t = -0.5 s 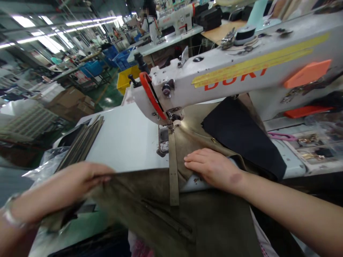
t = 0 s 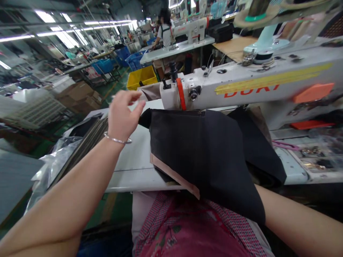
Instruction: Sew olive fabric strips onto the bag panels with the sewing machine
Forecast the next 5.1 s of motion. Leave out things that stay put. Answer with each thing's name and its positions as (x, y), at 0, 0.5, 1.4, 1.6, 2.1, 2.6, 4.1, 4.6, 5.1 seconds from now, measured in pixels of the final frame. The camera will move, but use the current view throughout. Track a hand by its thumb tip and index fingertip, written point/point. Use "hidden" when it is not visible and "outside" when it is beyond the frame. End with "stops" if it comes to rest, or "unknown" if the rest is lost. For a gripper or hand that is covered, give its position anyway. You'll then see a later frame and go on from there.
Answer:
olive and black bag panel: (214, 146) (207, 143) (204, 148) (202, 151) (202, 149) (203, 148) (194, 134) stops
olive fabric strip: hidden hidden (184, 149) (182, 150) (183, 149) (186, 155) (184, 145) (183, 146) (184, 142)
left hand: (148, 110)/(145, 103) (220, 188)/(210, 176) (189, 164)/(184, 167) (186, 156)/(183, 165) (186, 155)/(183, 163) (187, 172)/(190, 169) (191, 180)/(189, 177) (173, 154)/(177, 150) (182, 153)/(182, 142)

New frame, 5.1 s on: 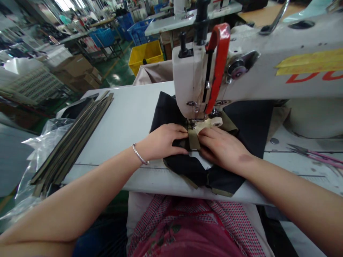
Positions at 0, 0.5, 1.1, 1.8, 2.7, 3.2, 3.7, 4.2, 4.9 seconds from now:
olive fabric strip: (193, 139) (196, 127) (194, 130) (195, 127) (191, 134) (191, 127) (194, 139) (194, 141) (194, 134)
left hand: (189, 154)/(191, 139) (189, 137)/(192, 136) (191, 141)/(194, 137) (194, 137)/(192, 136) (193, 138)/(188, 143) (195, 133)/(185, 142) (194, 145)/(194, 144) (191, 148)/(195, 144) (192, 138)/(195, 136)
right hand: (201, 147)/(197, 143) (201, 136)/(198, 135) (202, 136)/(199, 136) (200, 138)/(198, 135) (205, 146)/(195, 146) (208, 147)/(194, 147) (207, 149)/(200, 150) (205, 149)/(197, 146) (208, 138)/(196, 136)

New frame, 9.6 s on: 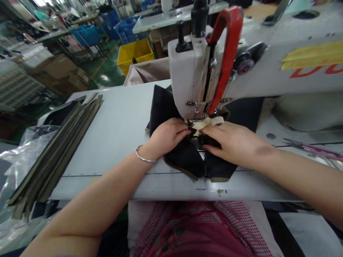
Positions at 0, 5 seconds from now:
olive and black bag panel: (201, 132) (194, 141)

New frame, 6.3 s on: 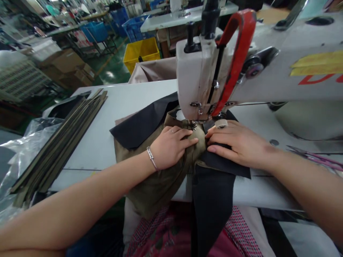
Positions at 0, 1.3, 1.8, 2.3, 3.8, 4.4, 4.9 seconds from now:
olive and black bag panel: (190, 157) (192, 164) (192, 163) (193, 158) (218, 149) (216, 156) (216, 164)
olive fabric strip: (196, 146) (198, 150) (197, 150) (196, 148) (190, 159) (190, 166) (186, 152)
left hand: (186, 148)/(199, 141) (184, 149)/(198, 147) (186, 152)/(197, 147) (187, 146)/(197, 142) (195, 155)/(202, 148) (173, 196)/(189, 180) (191, 159)/(185, 166)
right hand: (209, 150)/(208, 146) (208, 160)/(200, 154) (204, 155)/(197, 143) (204, 147)/(196, 138) (227, 184)/(205, 174) (247, 224)/(221, 203) (241, 235)/(210, 211)

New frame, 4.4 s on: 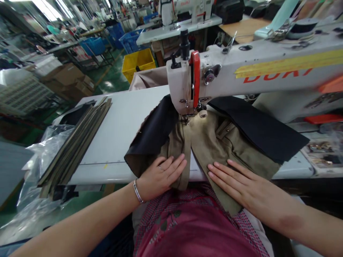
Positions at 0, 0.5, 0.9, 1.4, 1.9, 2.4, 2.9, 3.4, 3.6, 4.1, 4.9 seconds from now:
olive and black bag panel: (206, 143) (204, 145) (202, 143) (201, 145) (200, 144) (200, 139) (199, 132) (198, 137) stops
olive fabric strip: (186, 153) (180, 137) (183, 135) (189, 152) (190, 151) (189, 141) (189, 137) (188, 146) stops
left hand: (173, 179)/(186, 164) (183, 140)/(180, 148) (190, 141)/(188, 148) (186, 169)/(193, 160) (186, 180)/(197, 159) (185, 165)/(195, 146) (185, 153)/(193, 136) (187, 168)/(193, 161) (186, 172)/(194, 164) (191, 172)/(195, 166) (192, 176)/(196, 171)
right hand: (233, 193)/(211, 177) (226, 197)/(202, 182) (227, 194)/(203, 181) (219, 201)/(201, 182) (214, 200)/(199, 180) (213, 186)/(197, 168) (208, 171)/(195, 160) (208, 178)/(198, 170) (209, 178)/(199, 172) (208, 178)/(199, 173) (208, 176)/(197, 170)

